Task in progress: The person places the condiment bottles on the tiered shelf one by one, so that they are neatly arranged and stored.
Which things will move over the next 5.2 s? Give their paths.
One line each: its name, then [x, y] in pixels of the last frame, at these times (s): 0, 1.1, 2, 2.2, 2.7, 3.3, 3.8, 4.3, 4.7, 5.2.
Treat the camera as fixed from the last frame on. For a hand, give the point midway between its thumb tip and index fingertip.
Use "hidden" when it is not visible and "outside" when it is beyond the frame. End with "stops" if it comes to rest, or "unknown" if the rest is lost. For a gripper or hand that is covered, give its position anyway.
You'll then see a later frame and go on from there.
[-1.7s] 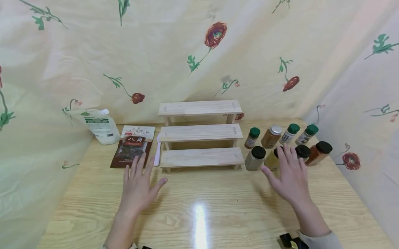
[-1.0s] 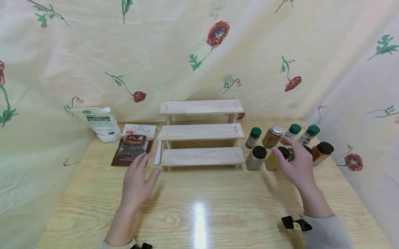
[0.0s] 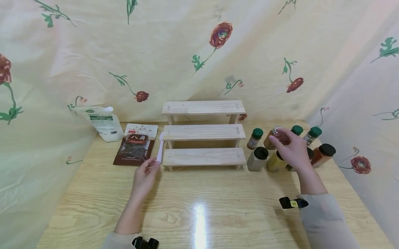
green-capped bottle of red spice: [255, 138] [255, 138] [255, 139] [256, 139] [259, 129] [261, 115] [250, 108] [240, 104] [228, 101] [214, 98]
left hand: [164, 160] [171, 161] stops
right hand: [278, 133] [266, 127] [262, 134] [262, 133] [266, 123] [270, 107] [258, 99] [246, 94] [234, 91] [218, 89]

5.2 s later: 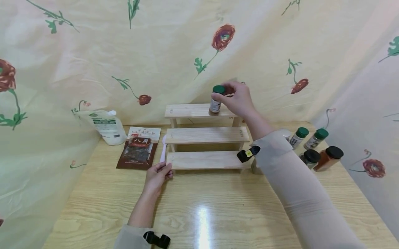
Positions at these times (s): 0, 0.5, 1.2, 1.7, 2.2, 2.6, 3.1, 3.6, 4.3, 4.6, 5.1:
green-capped bottle of red spice: [216, 100] [202, 97] [183, 98] stops
right hand: [221, 91] [205, 88] [186, 89] [188, 96] [205, 104] [214, 110] [233, 117] [248, 121] [274, 123] [283, 122] [290, 125]

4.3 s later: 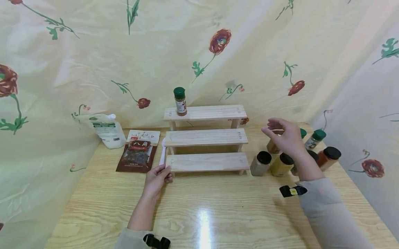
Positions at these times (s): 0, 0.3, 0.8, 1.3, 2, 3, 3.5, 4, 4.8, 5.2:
silver-capped jar of brown spice: [273, 145] [273, 145] [273, 145] [273, 145] [279, 141] [278, 138] [278, 130] [275, 121] [263, 106] [252, 102]
right hand: [271, 124] [280, 123] [288, 126] [287, 129] [285, 134] [285, 134] [287, 122] [286, 111] [271, 95] [260, 91]

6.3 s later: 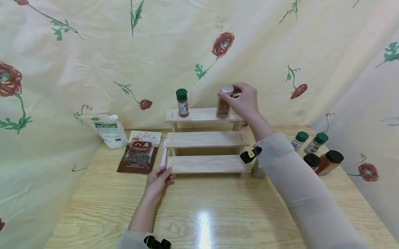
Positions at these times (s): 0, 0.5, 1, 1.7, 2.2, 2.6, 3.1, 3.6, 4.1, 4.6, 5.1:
silver-capped jar of brown spice: [224, 102] [210, 102] stops
right hand: [229, 91] [212, 92] [214, 92] [237, 102] [252, 108] [263, 111] [277, 117] [289, 122] [304, 127] [311, 133] [306, 137]

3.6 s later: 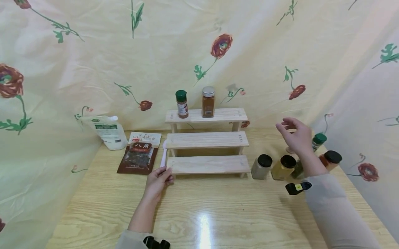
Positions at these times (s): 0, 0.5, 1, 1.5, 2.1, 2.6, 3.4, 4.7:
green-capped bottle of white seasoning: [290, 149] [290, 149] [298, 143] [297, 144] [298, 138] [294, 131] [277, 120] [247, 104]
right hand: [287, 121] [302, 126] [308, 132] [303, 136] [306, 130] [301, 123] [285, 112] [253, 92]

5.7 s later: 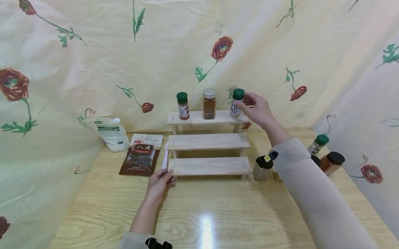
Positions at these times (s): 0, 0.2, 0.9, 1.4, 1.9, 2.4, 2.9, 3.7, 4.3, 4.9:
green-capped bottle with dark label: [318, 145] [318, 145] [318, 145] [318, 145] [318, 145] [318, 145] [320, 144] [323, 143] [317, 135] [301, 133]
right hand: [244, 99] [250, 102] [274, 112] [293, 116] [315, 124] [332, 129] [329, 137] [329, 136] [317, 127] [300, 124]

